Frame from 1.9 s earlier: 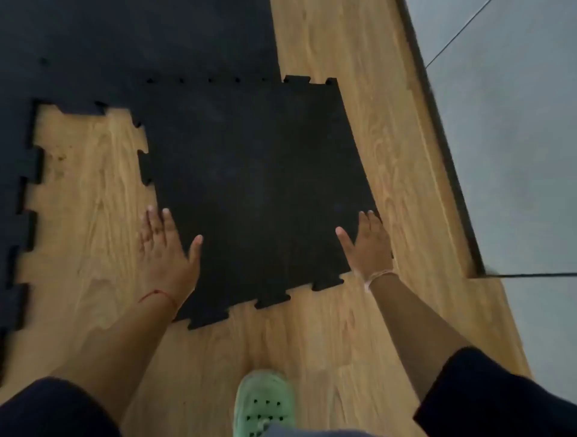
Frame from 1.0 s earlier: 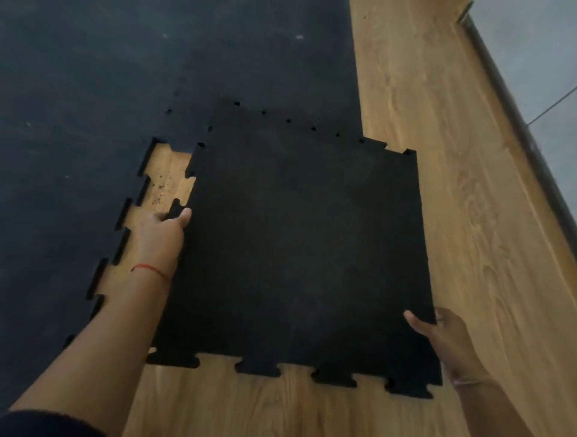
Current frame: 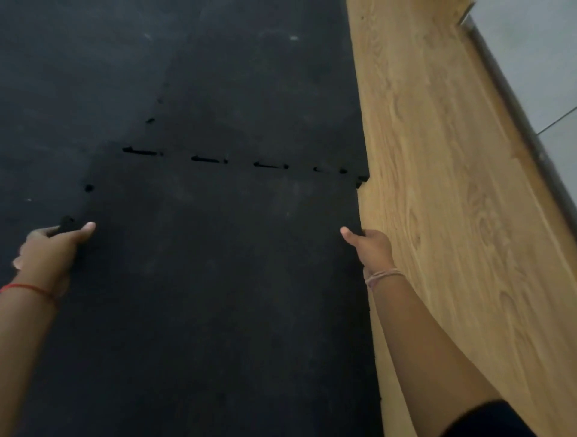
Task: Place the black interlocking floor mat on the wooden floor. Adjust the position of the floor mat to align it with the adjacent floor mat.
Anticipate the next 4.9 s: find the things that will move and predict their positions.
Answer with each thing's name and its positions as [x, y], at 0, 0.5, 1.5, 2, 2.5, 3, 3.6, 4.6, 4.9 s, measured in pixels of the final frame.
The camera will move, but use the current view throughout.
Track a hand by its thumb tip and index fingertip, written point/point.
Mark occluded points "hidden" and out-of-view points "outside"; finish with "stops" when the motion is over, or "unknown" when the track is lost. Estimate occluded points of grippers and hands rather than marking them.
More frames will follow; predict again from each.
black interlocking floor mat tile: [216, 297] [254, 279] [250, 288] [256, 288] [241, 282] [243, 280] [246, 290] [200, 309] [207, 312]
left hand: [90, 223]/[73, 235] [128, 225]/[103, 227] [119, 215]/[88, 227] [148, 218]/[94, 209] [149, 227]/[93, 218] [124, 205]/[90, 224] [105, 258]/[76, 261] outside outside
right hand: [341, 226]/[353, 230] [373, 234]/[392, 235] [363, 232]/[378, 235] [370, 232]/[390, 235] [355, 233]/[381, 234] [363, 227]/[387, 228] [343, 237]/[372, 224] [134, 269]/[163, 224] [125, 275]/[156, 228]

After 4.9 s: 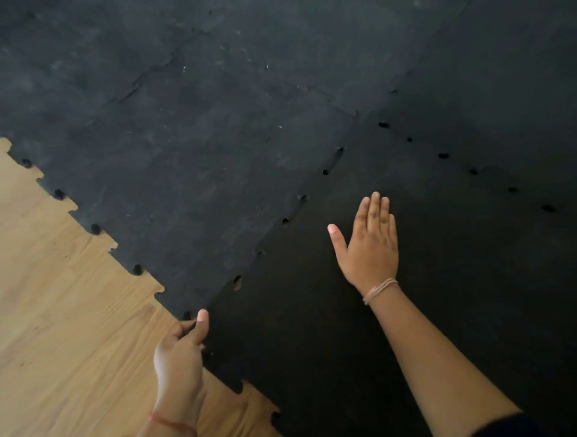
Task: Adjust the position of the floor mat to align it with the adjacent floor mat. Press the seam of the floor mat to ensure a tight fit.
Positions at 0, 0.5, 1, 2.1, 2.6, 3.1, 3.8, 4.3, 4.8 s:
black interlocking floor mat tile: [410, 302] [408, 298] [413, 297] [427, 284] [438, 278] [436, 278] [407, 289] stops
right hand: [334, 225]/[371, 196] [352, 187]/[392, 159] [370, 172]/[416, 141] [275, 264]/[291, 222] [274, 271]/[281, 233] [275, 284]/[276, 245] [305, 238]/[319, 195] [331, 202]/[346, 166] [334, 185]/[353, 153]

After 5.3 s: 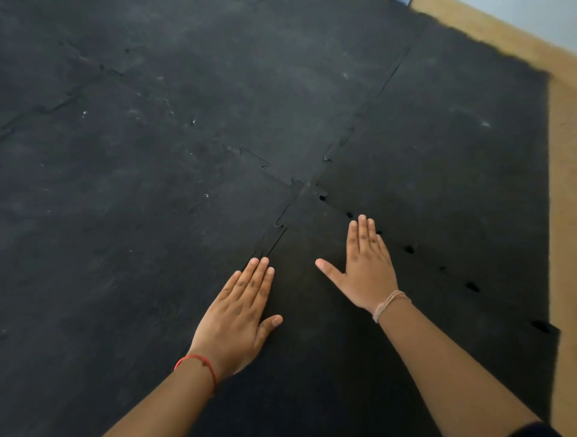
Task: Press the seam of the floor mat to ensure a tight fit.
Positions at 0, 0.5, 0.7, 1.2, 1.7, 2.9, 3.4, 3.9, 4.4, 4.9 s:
black interlocking floor mat tile: [352, 369] [352, 369] [352, 369] [352, 369] [352, 369] [361, 344] [372, 347] stops
left hand: [281, 310]/[266, 272] [285, 314]/[269, 274] [298, 315]/[272, 257] [294, 301]/[267, 271] [304, 224]/[279, 190] [296, 258]/[245, 213] [298, 258]/[247, 213] [296, 255]/[261, 211] [299, 255]/[294, 218] [320, 225]/[317, 192]
right hand: [320, 260]/[356, 218] [319, 257]/[354, 218] [309, 253]/[353, 205] [335, 235]/[379, 220] [337, 233]/[380, 219] [293, 222]/[317, 179] [317, 202]/[326, 163] [299, 229]/[309, 195] [306, 218]/[305, 195] [332, 238]/[360, 217]

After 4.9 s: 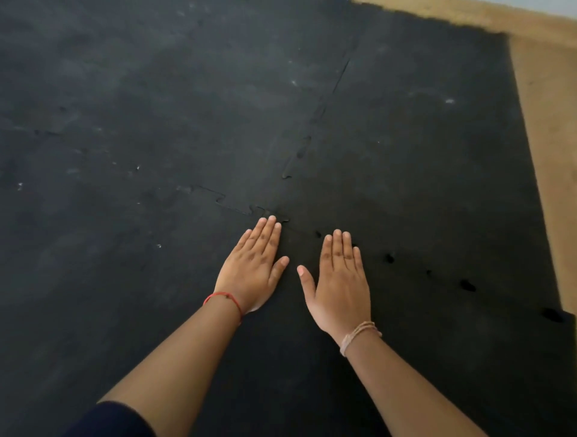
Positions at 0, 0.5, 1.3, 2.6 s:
left hand: [285, 253]/[276, 217] [304, 260]/[288, 223] [353, 277]/[339, 239] [488, 331]/[482, 287]
right hand: [301, 265]/[330, 233] [323, 277]/[353, 238] [352, 303]/[380, 251] [481, 353]/[551, 311]

